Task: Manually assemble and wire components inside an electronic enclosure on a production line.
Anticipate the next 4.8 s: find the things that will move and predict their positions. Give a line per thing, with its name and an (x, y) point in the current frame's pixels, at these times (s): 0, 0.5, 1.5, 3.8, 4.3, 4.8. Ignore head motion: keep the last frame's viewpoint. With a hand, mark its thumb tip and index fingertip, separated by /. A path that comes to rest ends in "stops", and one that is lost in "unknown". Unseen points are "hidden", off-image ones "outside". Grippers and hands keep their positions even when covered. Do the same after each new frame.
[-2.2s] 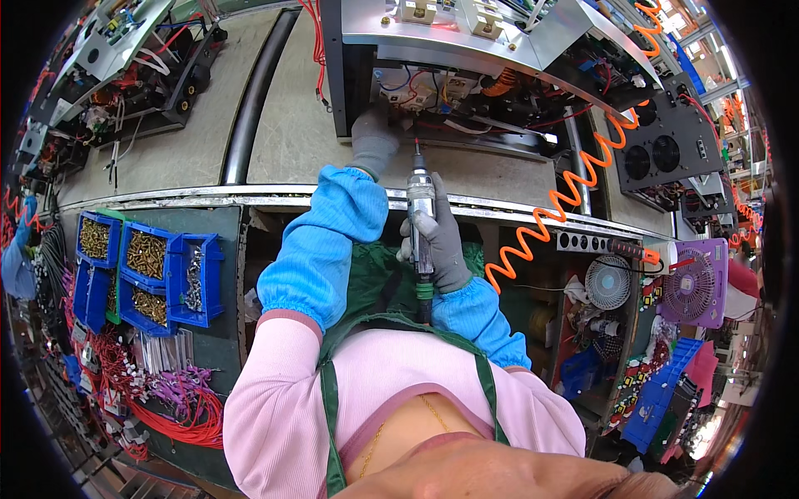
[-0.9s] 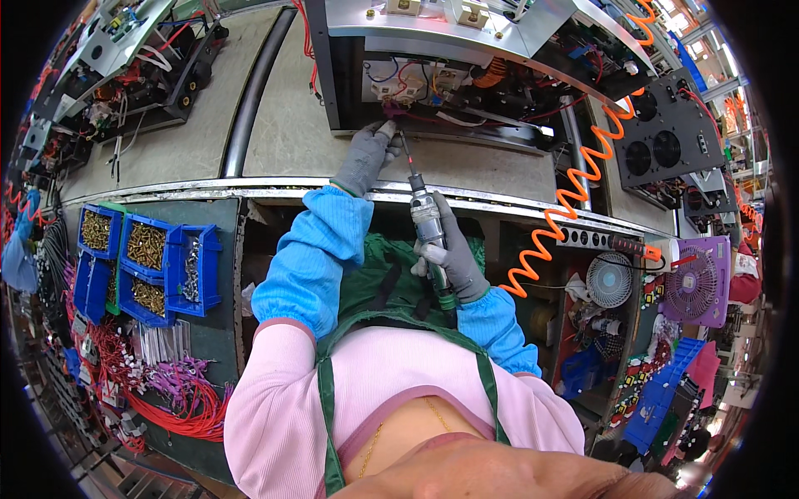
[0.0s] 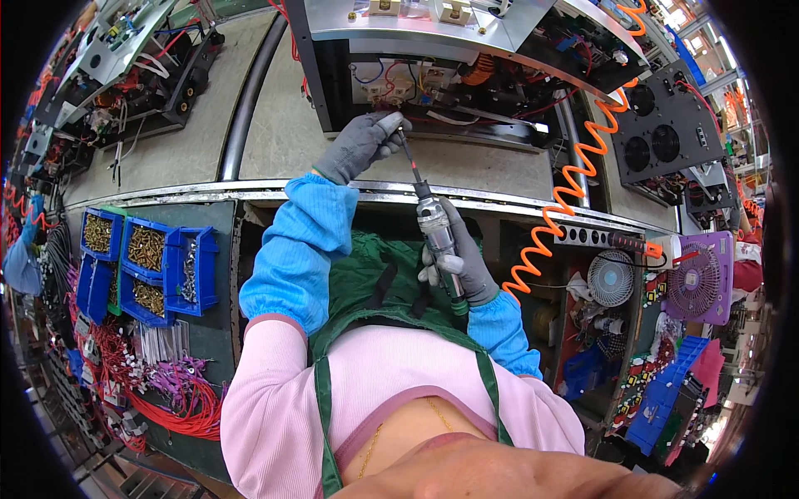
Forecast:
silver pneumatic screwdriver: (434, 227) (483, 227) (444, 238) (479, 215) (448, 219) (419, 220)
black cable with white sleeve: (449, 120) (454, 126) (463, 141) stops
black cable with white sleeve: hidden hidden (444, 124) (431, 112) (395, 82) (391, 81)
thin blue wire: (368, 79) (368, 79) (368, 79) (388, 79) (364, 81) (359, 77)
brass screw: (399, 128) (470, 83) (388, 103) (459, 80) (414, 103) hidden
orange coiled air hose: (569, 187) (575, 176) (570, 185) (575, 177) (568, 180) (556, 198)
left hand: (398, 115)/(407, 130) (473, 84)/(471, 95) (437, 120)/(448, 118) (398, 99)/(410, 122) (383, 105)/(382, 104) (384, 104)/(384, 105)
right hand: (441, 262)/(442, 203) (503, 280)/(493, 193) (462, 294)/(448, 205) (498, 267)/(487, 188) (458, 253)/(457, 194) (425, 249)/(426, 194)

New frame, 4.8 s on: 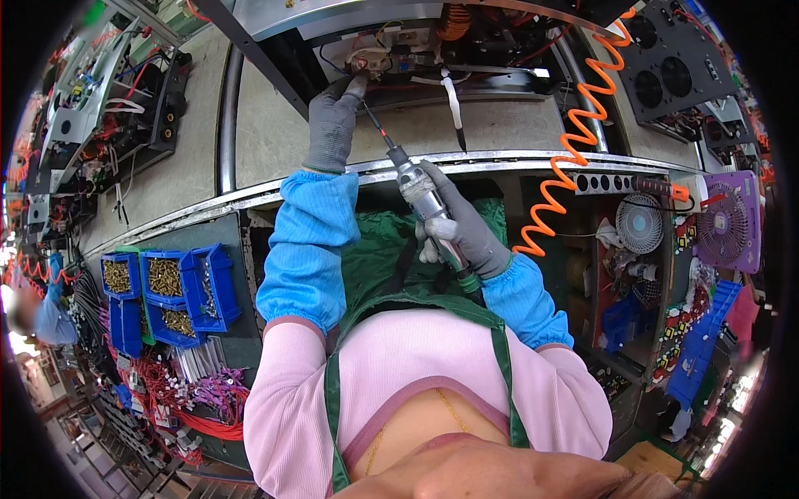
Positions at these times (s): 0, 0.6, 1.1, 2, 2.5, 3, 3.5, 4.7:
silver pneumatic screwdriver: (422, 197) (417, 193) (416, 189) (415, 192) (433, 197) (423, 196) (437, 202) (423, 216)
black cable with white sleeve: (365, 55) hidden hidden hidden hidden hidden (388, 75) (388, 75)
thin blue wire: (328, 60) (351, 53) (351, 52) hidden hidden hidden (347, 59) (347, 59)
left hand: (362, 81)/(364, 81) (352, 98)/(360, 91) (327, 73)/(347, 66) (336, 82)/(341, 69) (365, 93)/(349, 91) (325, 93)/(321, 89) (320, 116)/(328, 111) (352, 123)/(362, 123)
right hand: (432, 228)/(425, 167) (423, 214)/(420, 160) (424, 215)/(419, 159) (420, 209)/(420, 166) (427, 210)/(429, 171) (417, 216)/(419, 173) (440, 216)/(441, 179) (439, 248)/(425, 190)

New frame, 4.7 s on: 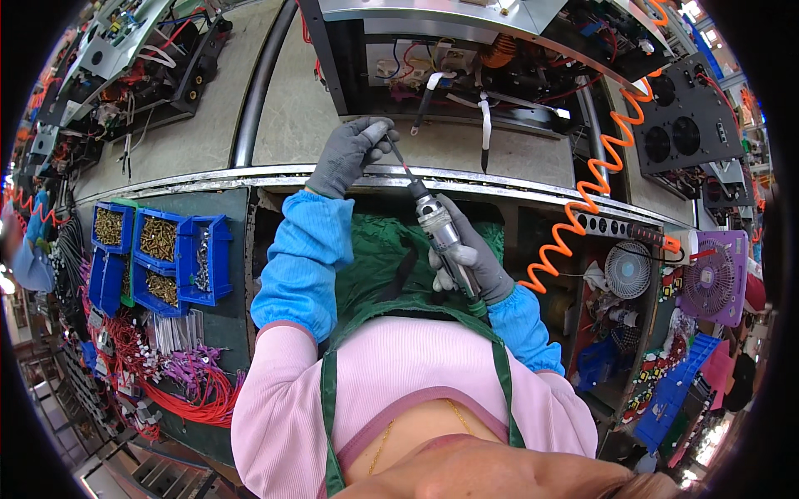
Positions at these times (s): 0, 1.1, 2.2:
silver pneumatic screwdriver: (437, 225) (494, 217) (436, 203)
black cable with white sleeve: (429, 89) (433, 83) (413, 59)
thin blue wire: (397, 62) (404, 85) (391, 64)
brass screw: (387, 135) (465, 88) (396, 102)
left hand: (384, 124)/(392, 127) (408, 106)/(421, 113) (386, 98)/(397, 87)
right hand: (450, 256)/(441, 202) (511, 256)/(500, 190) (442, 232)/(442, 176)

